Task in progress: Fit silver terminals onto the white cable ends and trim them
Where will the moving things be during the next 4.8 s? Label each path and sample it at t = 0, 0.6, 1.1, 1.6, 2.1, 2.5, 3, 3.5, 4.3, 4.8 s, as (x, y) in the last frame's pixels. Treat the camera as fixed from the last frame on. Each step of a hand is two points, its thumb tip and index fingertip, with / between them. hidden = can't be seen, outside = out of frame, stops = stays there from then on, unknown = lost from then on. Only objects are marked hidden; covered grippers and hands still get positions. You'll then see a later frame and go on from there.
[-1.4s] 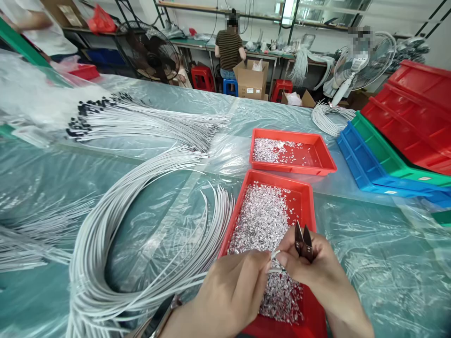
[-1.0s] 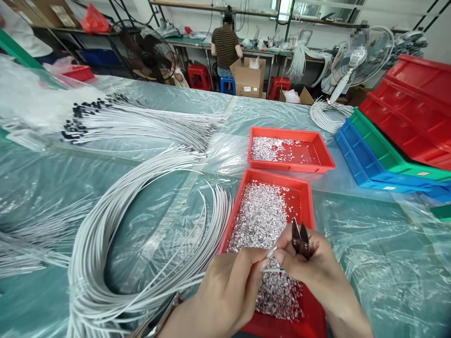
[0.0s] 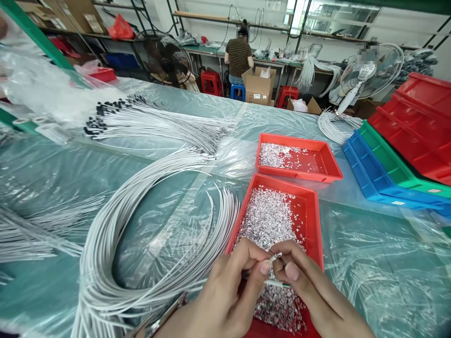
small dark snips: (280, 262) (284, 265) (286, 269) (285, 271) (288, 274) (311, 262) (316, 260) (310, 246) (315, 259) (319, 262)
pair of white cables: (194, 286) (193, 278) (197, 278) (193, 280) (192, 278) (195, 278) (203, 273) (206, 269) (273, 275) (275, 274)
left hand: (263, 266)/(272, 276) (263, 267)/(272, 271) (266, 276)/(275, 280) (257, 273)/(272, 271) (256, 279)/(269, 280) (256, 274)/(272, 271) (270, 272)/(279, 278) (271, 266)/(280, 269) (275, 258)/(274, 279) (278, 258)/(275, 277)
right hand: (284, 262)/(266, 262) (284, 269)/(272, 257) (289, 269)/(274, 260) (287, 275)/(273, 264) (288, 272)/(274, 262) (287, 270)/(282, 270) (284, 261)/(292, 274) (281, 257)/(295, 266) (284, 265)/(286, 269) (286, 265)/(288, 272)

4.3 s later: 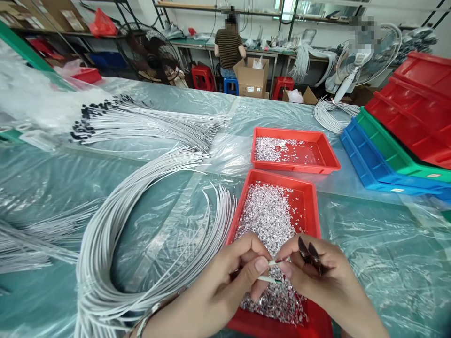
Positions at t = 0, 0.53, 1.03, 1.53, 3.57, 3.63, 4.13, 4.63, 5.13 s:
small dark snips: (310, 256) (314, 259) (321, 284) (313, 233) (173, 330) (176, 332) outside outside outside
pair of white cables: (266, 275) (268, 275) (269, 299) (254, 292) hidden hidden hidden hidden hidden
left hand: (267, 257)/(267, 279) (271, 257)/(269, 277) (279, 284)/(270, 304) (269, 279)/(259, 297) outside outside outside outside outside
right hand: (278, 263)/(279, 268) (280, 264)/(281, 271) (285, 280)/(284, 300) (286, 230)/(292, 241) (189, 317)/(179, 311) (190, 325)/(172, 315) outside outside outside

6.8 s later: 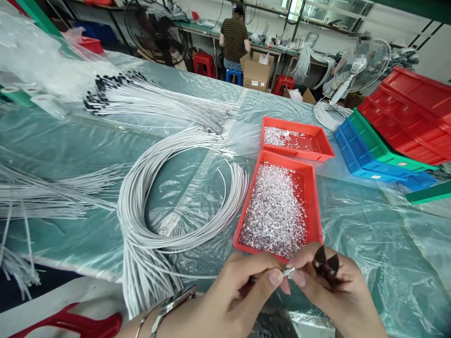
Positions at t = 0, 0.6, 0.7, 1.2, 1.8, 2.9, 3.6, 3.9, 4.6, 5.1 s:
small dark snips: (326, 266) (329, 263) (328, 263) (329, 261) (327, 258) (319, 255) (317, 238) (318, 223) (320, 218) (327, 236)
single white cable: (196, 277) (201, 275) (202, 275) (206, 275) (207, 271) (205, 276) (209, 271) (209, 266) hidden hidden
left hand: (279, 277)/(287, 295) (280, 273)/(293, 286) (282, 272)/(293, 287) (282, 269)/(294, 284) (284, 270)/(291, 282) (279, 260)/(289, 282) (290, 285)/(295, 305) (288, 293)/(297, 296) outside (243, 209)/(241, 208)
right hand: (290, 268)/(287, 273) (293, 264)/(293, 271) (291, 264)/(293, 272) (295, 266)/(295, 274) (291, 265)/(296, 273) (288, 267)/(293, 271) (292, 237)/(292, 244) (298, 216)/(306, 226) (305, 216)/(311, 221) (312, 232)/(325, 246)

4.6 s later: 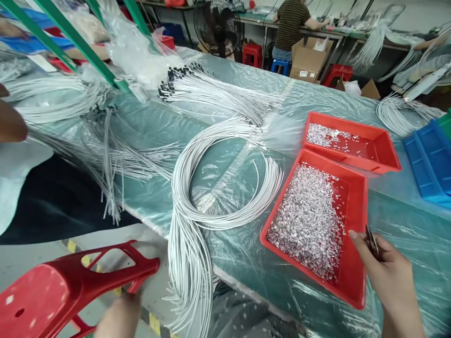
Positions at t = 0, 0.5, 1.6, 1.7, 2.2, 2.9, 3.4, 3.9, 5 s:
small dark snips: (373, 244) (382, 270) (399, 301) (402, 301) (385, 284) (377, 288) (372, 292) (381, 301) (432, 321)
single white cable: hidden hidden (254, 250) (252, 255) (260, 257) (269, 254) stops
left hand: (145, 273)/(137, 293) (275, 207)/(272, 204) (342, 272)/(352, 274) (341, 274)/(348, 277) (355, 283)/(372, 302) (366, 291)/(371, 310) (362, 295)/(372, 300) (366, 300)/(370, 306) (353, 299)/(359, 312)
right hand: (350, 235)/(356, 243) (360, 257)/(374, 280) (368, 286)/(357, 286) (373, 289)/(360, 283) (396, 290)/(354, 264) (381, 305)/(355, 273) (373, 302)/(350, 273) (384, 304)/(364, 276) (372, 299)/(380, 309)

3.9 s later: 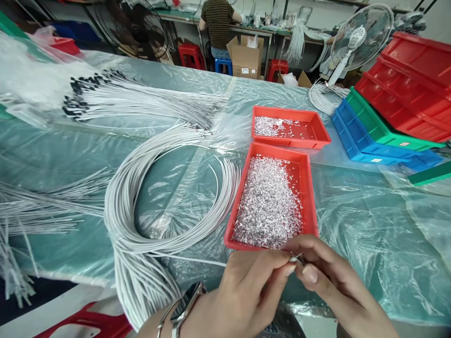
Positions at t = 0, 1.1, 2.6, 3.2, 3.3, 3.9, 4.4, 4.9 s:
small dark snips: (300, 262) (330, 261) (322, 252) (319, 253) (317, 253) (316, 253) (312, 253) (312, 230)
single white cable: (200, 262) (201, 264) (204, 262) (203, 265) (203, 266) (202, 266) (203, 267) (194, 271)
left hand: (286, 267)/(292, 270) (282, 270)/(288, 279) (278, 258)/(284, 266) (275, 271)/(274, 276) (274, 270)/(274, 277) (272, 265)/(271, 278) (268, 261)/(273, 277) (261, 253)/(267, 270)
right hand: (301, 264)/(289, 245) (293, 263)/(298, 270) (288, 253)/(289, 265) (284, 257)/(291, 274) (284, 257)/(291, 273) (281, 256)/(286, 273) (280, 257)/(285, 269) (292, 223)/(304, 243)

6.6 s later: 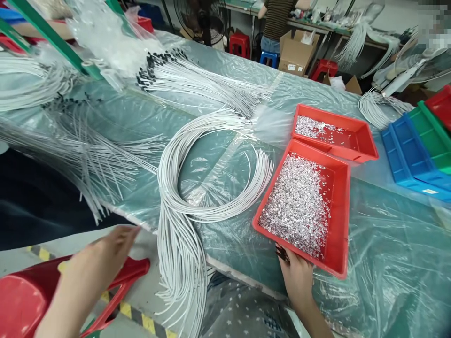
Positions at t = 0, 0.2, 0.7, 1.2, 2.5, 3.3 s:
small dark snips: (283, 254) (280, 257) (286, 259) (283, 263) (352, 262) (394, 290)
single white cable: hidden hidden hidden hidden (231, 234) (247, 241)
left hand: (159, 229)/(152, 228) (221, 211)/(218, 211) (254, 198)/(253, 192) (258, 197)/(256, 197) (321, 220)/(340, 224) (337, 252)/(360, 268)
right hand: (284, 250)/(278, 244) (283, 251)/(274, 247) (279, 252)/(277, 249) (290, 257)/(280, 253) (332, 246)/(334, 243) (360, 265)/(351, 263)

